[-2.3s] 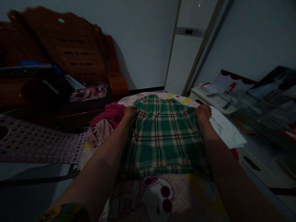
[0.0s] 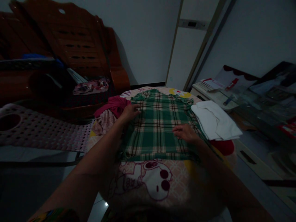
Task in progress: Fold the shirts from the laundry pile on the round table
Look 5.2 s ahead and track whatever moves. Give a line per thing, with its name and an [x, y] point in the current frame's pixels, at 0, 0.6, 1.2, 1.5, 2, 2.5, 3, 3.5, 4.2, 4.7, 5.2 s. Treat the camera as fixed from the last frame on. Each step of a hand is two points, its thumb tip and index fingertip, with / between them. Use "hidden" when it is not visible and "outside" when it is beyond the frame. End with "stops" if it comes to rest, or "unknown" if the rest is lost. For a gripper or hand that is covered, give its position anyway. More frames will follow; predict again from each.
left hand: [139, 112]/[141, 108] [153, 160]/[149, 161] [156, 161]/[159, 160] [157, 160]/[158, 161] [159, 150]/[157, 152] [159, 154]/[157, 156] [142, 140]/[138, 144] [126, 143]/[120, 146] [129, 146]/[125, 147] [128, 146]/[127, 146] [126, 146]/[127, 146]
right hand: [174, 133]/[172, 134] [170, 156]/[169, 158] [180, 149]/[180, 151] [182, 155]/[183, 157] [175, 161]/[174, 162] [160, 175]/[156, 171] [194, 154]/[193, 153] [194, 154]/[194, 158] [194, 159]/[189, 155] [192, 158]/[188, 156] [193, 156]/[191, 158]

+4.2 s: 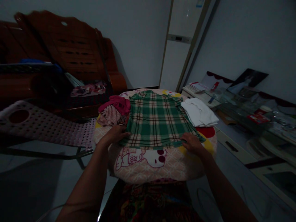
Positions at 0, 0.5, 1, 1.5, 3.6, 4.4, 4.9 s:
green plaid shirt: [156, 120] [156, 119] [157, 120] [156, 119] [166, 117] [166, 120] [166, 122]
right hand: [184, 142]/[180, 140] [182, 141]/[179, 141] [183, 139]/[182, 141] [179, 143]/[179, 146] [157, 136]/[153, 132] [158, 138]/[156, 136] [197, 131]/[195, 131]

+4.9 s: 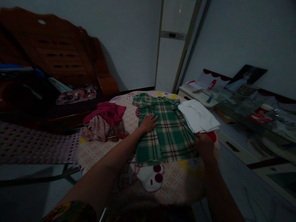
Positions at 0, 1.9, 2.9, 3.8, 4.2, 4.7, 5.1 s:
left hand: [157, 123]/[158, 117] [161, 108]/[163, 109] [149, 127]/[147, 120] [152, 123]/[153, 117] [156, 115]/[155, 112] stops
right hand: [198, 137]/[196, 137] [172, 153]/[165, 150] [191, 145]/[193, 150] [166, 147]/[166, 149] [159, 150]/[162, 149] [158, 150]/[161, 150] [160, 152]/[164, 154]

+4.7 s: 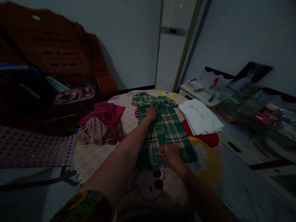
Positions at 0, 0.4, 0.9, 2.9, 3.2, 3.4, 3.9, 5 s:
left hand: [156, 113]/[154, 110] [156, 113]/[154, 110] [157, 112]/[157, 109] [157, 120]/[156, 114] stops
right hand: [158, 153]/[161, 153] [160, 155]/[164, 157] [164, 159]/[163, 160] unknown

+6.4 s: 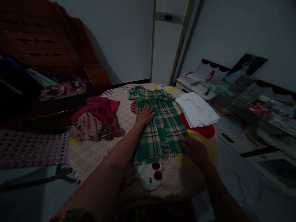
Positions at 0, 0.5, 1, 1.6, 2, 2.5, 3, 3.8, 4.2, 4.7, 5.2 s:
green plaid shirt: [159, 123] [160, 122] [159, 122] [158, 122] [158, 121] [155, 108] [155, 108] [151, 126] [151, 133] [154, 134] [153, 134]
left hand: [154, 113]/[153, 108] [153, 113]/[153, 108] [158, 143]/[155, 141] [152, 160]/[155, 156] [152, 154]/[154, 153] [143, 110]/[148, 108] [146, 129]/[149, 125] [129, 151]/[137, 157] [144, 147]/[144, 150] [149, 119]/[152, 116] [149, 120]/[152, 116]
right hand: [183, 145]/[185, 146] [171, 153]/[170, 154] [187, 153]/[178, 149] [186, 153]/[175, 148] [182, 149]/[175, 147] [173, 111]/[169, 110] [166, 125]/[163, 125] [163, 150]/[163, 153] [161, 157]/[160, 157] [169, 115]/[169, 111] [171, 107]/[170, 109]

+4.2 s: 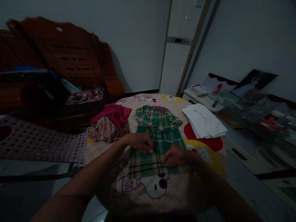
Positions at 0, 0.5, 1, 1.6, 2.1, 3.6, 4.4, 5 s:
left hand: [151, 152]/[151, 155] [156, 126]/[159, 124] [156, 127]/[159, 124] [156, 127]/[159, 124] [155, 126]/[158, 122] [146, 107]/[147, 107] [145, 104]/[148, 102] [147, 108]/[150, 102]
right hand: [167, 164]/[166, 165] [176, 124]/[176, 120] [178, 117]/[177, 118] [176, 115]/[176, 117] [177, 113]/[177, 114] [170, 116]/[169, 116] [173, 105]/[172, 104] [167, 112]/[167, 107]

